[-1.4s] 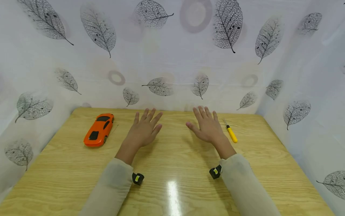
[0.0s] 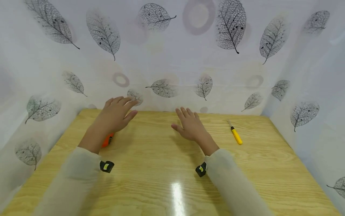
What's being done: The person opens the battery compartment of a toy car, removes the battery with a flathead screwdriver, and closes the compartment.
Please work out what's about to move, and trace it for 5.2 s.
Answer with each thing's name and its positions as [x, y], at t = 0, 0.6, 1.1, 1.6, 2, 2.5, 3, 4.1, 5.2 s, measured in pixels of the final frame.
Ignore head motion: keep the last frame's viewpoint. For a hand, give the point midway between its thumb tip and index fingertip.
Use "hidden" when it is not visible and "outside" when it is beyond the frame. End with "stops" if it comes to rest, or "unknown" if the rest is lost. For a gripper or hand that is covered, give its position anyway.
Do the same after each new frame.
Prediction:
orange toy car: [108, 140] [108, 140] [108, 140] [108, 140] [108, 140] [106, 127] [107, 129] [122, 131] [138, 131]
left hand: [136, 107] [116, 114] [103, 119] [100, 124] [101, 124] [101, 125] [100, 126] [116, 125] [135, 125]
right hand: [174, 117] [153, 120] [137, 126] [121, 132] [112, 134] [104, 137] [104, 138] [119, 138] [139, 136]

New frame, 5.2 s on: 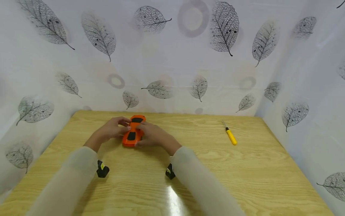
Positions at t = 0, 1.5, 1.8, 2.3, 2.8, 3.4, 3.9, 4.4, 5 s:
orange toy car: [134, 130] [171, 132] [178, 134] [183, 135] stops
left hand: [130, 126] [166, 128] [173, 130] [178, 131] [178, 129] [181, 131] stops
right hand: [135, 137] [174, 140] [182, 141] [186, 142] [186, 142] [187, 142] [193, 141] [210, 128] [191, 135]

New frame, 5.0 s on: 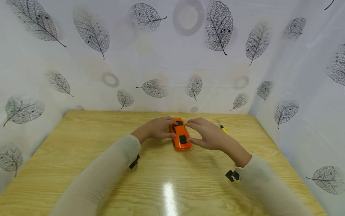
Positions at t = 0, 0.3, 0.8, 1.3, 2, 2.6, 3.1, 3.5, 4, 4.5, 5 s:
orange toy car: [181, 134] [181, 134] [180, 133] [178, 133] [176, 134] [176, 133] [175, 135] [176, 137] [176, 138] [176, 139] [175, 145]
left hand: [177, 131] [177, 131] [177, 131] [172, 132] [168, 133] [168, 134] [167, 138] [168, 142] [167, 143] [166, 144] [165, 151]
right hand: [187, 133] [182, 139] [180, 143] [184, 141] [186, 138] [182, 141] [184, 140] [184, 142] [184, 143] [184, 143] [186, 149]

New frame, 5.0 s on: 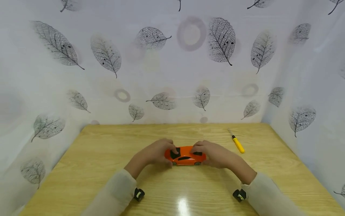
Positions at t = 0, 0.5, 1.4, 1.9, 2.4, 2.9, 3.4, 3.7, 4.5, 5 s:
left hand: [175, 161] [176, 167] [175, 166] [175, 165] [174, 165] [174, 163] [173, 158] [173, 155] [171, 149] [169, 150]
right hand: [195, 160] [198, 166] [197, 165] [198, 165] [197, 166] [198, 163] [198, 160] [198, 158] [200, 153] [199, 152]

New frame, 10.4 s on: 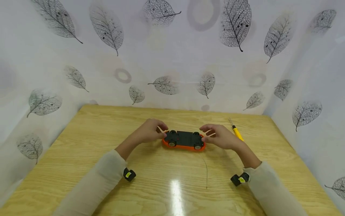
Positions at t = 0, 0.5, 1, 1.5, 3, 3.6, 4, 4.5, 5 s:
left hand: [167, 133] [175, 142] [174, 144] [172, 141] [174, 140] [172, 136] [173, 135] [173, 134] [171, 127]
right hand: [201, 135] [192, 137] [192, 141] [192, 145] [188, 152] [182, 155] [178, 155] stops

